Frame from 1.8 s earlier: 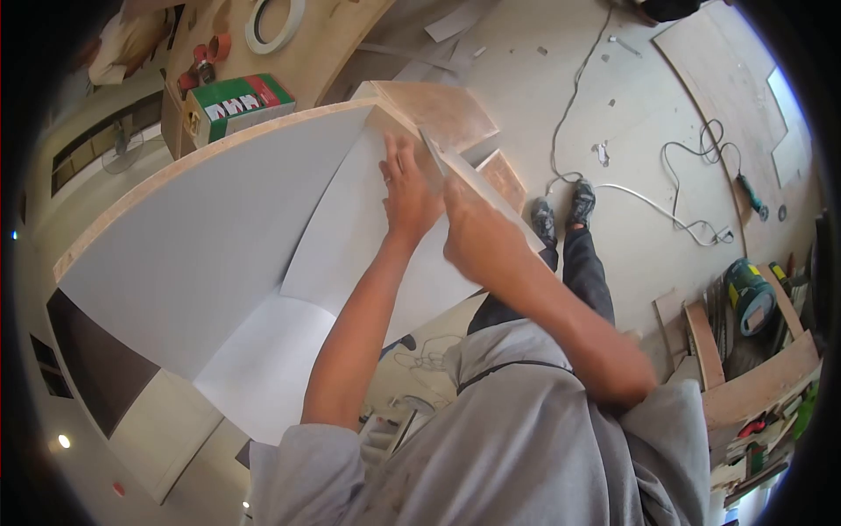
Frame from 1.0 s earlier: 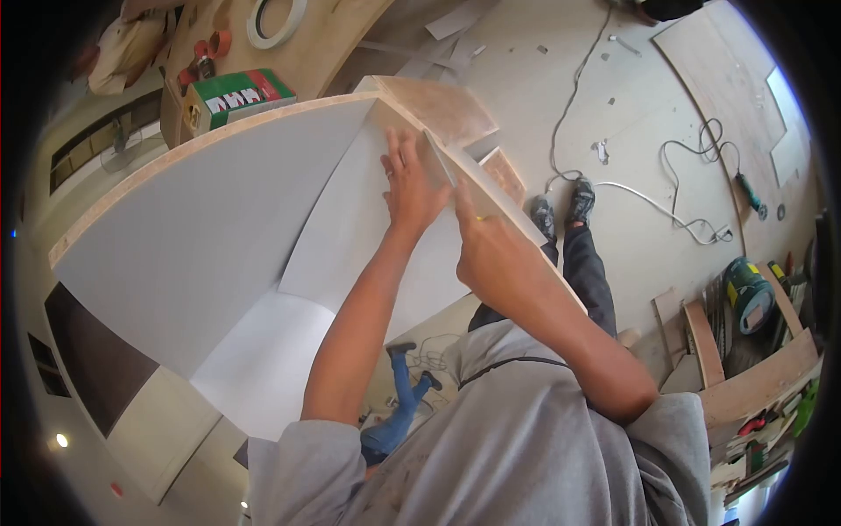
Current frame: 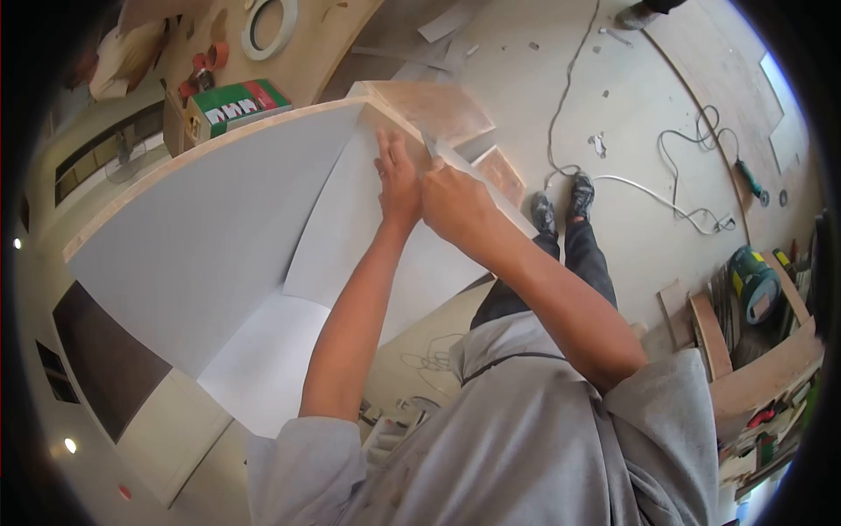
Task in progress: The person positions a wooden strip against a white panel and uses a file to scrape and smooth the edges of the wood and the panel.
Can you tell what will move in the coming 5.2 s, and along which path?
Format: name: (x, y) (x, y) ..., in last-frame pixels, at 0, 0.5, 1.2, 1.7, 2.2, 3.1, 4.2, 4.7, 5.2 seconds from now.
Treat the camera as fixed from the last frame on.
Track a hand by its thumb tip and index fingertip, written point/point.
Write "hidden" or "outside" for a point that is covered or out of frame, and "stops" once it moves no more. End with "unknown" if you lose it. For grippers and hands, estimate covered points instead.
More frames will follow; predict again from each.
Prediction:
metal hand file: (432, 150) (442, 151) (457, 181) (441, 156) (548, 141) (525, 205) (444, 173) (446, 176) (451, 175)
long wooden strip: (448, 164) (456, 169) (469, 186) (462, 181) (477, 199) (484, 200) (462, 181) stops
left hand: (441, 168)/(391, 127) (449, 172)/(394, 131) (448, 180)/(397, 133) (451, 179)/(393, 137) (452, 183)/(423, 154) (485, 214)/(421, 154) (466, 188)/(422, 152) (469, 197)/(422, 155) (476, 198)/(420, 149)
right hand: (439, 201)/(438, 178) (457, 202)/(455, 162) (485, 248)/(484, 198) (462, 222)/(460, 178) (570, 209)/(575, 194) (546, 280)/(538, 215) (467, 244)/(463, 191) (471, 252)/(469, 201) (478, 243)/(474, 195)

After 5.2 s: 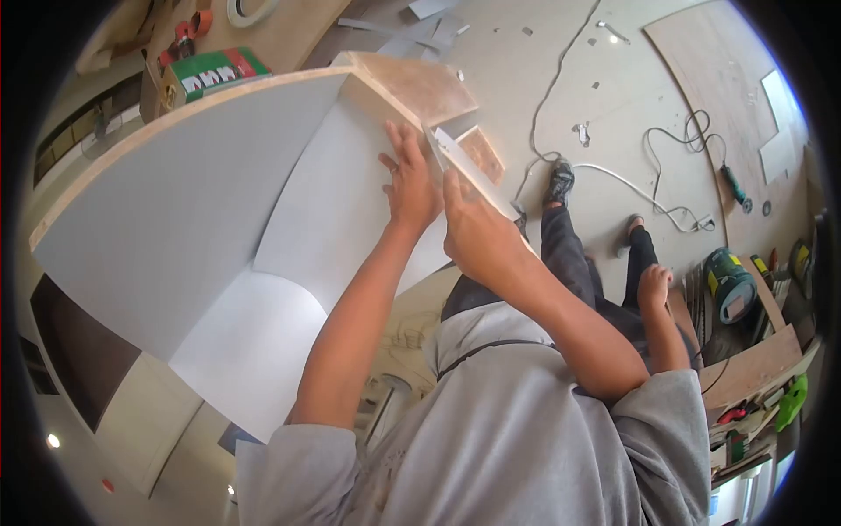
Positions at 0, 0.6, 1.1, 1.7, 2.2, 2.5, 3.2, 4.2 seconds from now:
metal hand file: (438, 153) (450, 169) (451, 160) (473, 127) (473, 194) (464, 185) (436, 130) (477, 182)
right hand: (461, 224)/(459, 175) (484, 249)/(477, 192) (478, 233)/(470, 186) (492, 186)/(486, 140) (503, 272)/(498, 219) (495, 257)/(488, 205) (462, 190)/(456, 138) (490, 235)/(490, 192)

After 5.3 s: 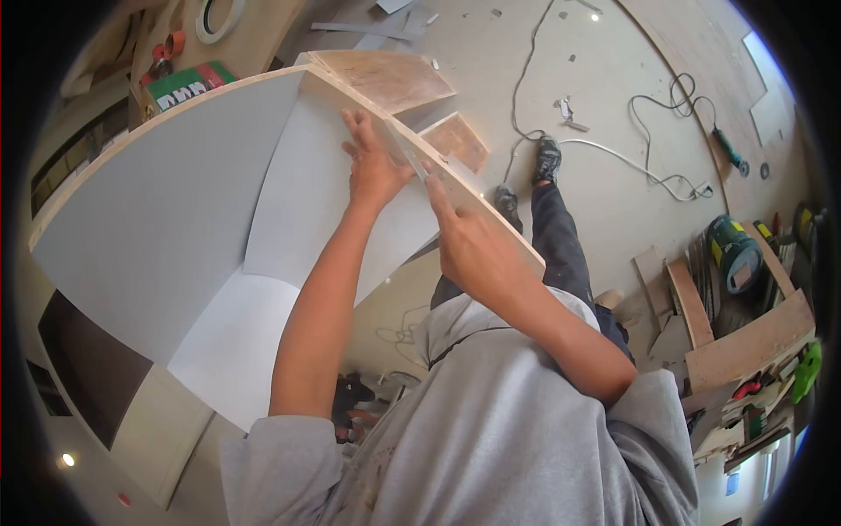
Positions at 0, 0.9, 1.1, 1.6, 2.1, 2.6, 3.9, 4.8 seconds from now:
metal hand file: (411, 156) (528, 192) (533, 189) (451, 199) (508, 173) (449, 195) (446, 180) (454, 178)
long wooden strip: (431, 159) (439, 174) (440, 182) (443, 174) (432, 170) (429, 166) stops
left hand: (426, 165)/(360, 110) (428, 170)/(403, 141) (438, 180)/(397, 142) (458, 203)/(394, 141) (462, 204)/(394, 141) (456, 201)/(395, 142) (461, 193)/(398, 138) (462, 196)/(396, 140)
right hand: (457, 238)/(445, 177) (515, 237)/(537, 210) (523, 247)/(542, 217) (481, 273)/(475, 220) (519, 236)/(524, 190) (475, 267)/(473, 217) (467, 257)/(467, 212) (468, 240)/(472, 202)

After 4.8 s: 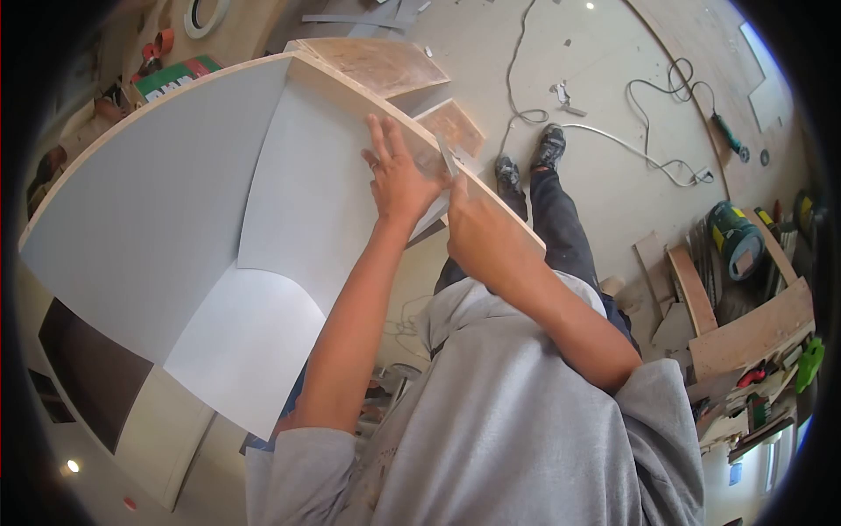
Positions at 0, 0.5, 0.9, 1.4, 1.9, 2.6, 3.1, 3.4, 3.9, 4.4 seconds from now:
metal hand file: (447, 156) (436, 151) (471, 187) (467, 188) (469, 189) (456, 176) (467, 174) (471, 169) (468, 166) (459, 161)
right hand: (464, 221)/(467, 182) (463, 224)/(457, 169) (487, 254)/(488, 205) (493, 269)/(493, 214) (503, 272)/(498, 217) (483, 258)/(485, 203) (487, 241)/(484, 194) (488, 229)/(490, 177) (489, 227)/(487, 177) (493, 234)/(486, 178)

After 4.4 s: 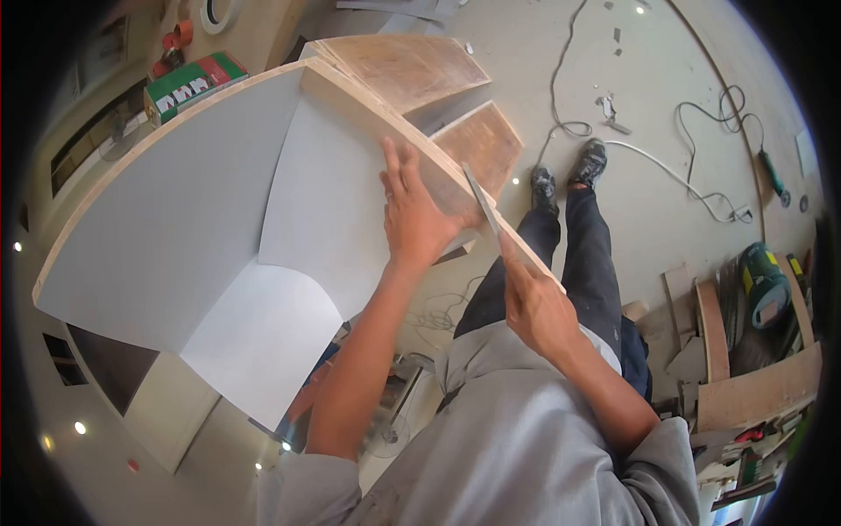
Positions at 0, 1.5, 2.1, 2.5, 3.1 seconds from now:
metal hand file: (482, 204) (456, 183) (508, 125) (487, 161) (492, 159)
right hand: (509, 288)/(509, 228) (495, 273)/(484, 209) (533, 202)/(538, 161) (487, 235)/(515, 188) (488, 231)/(516, 188)

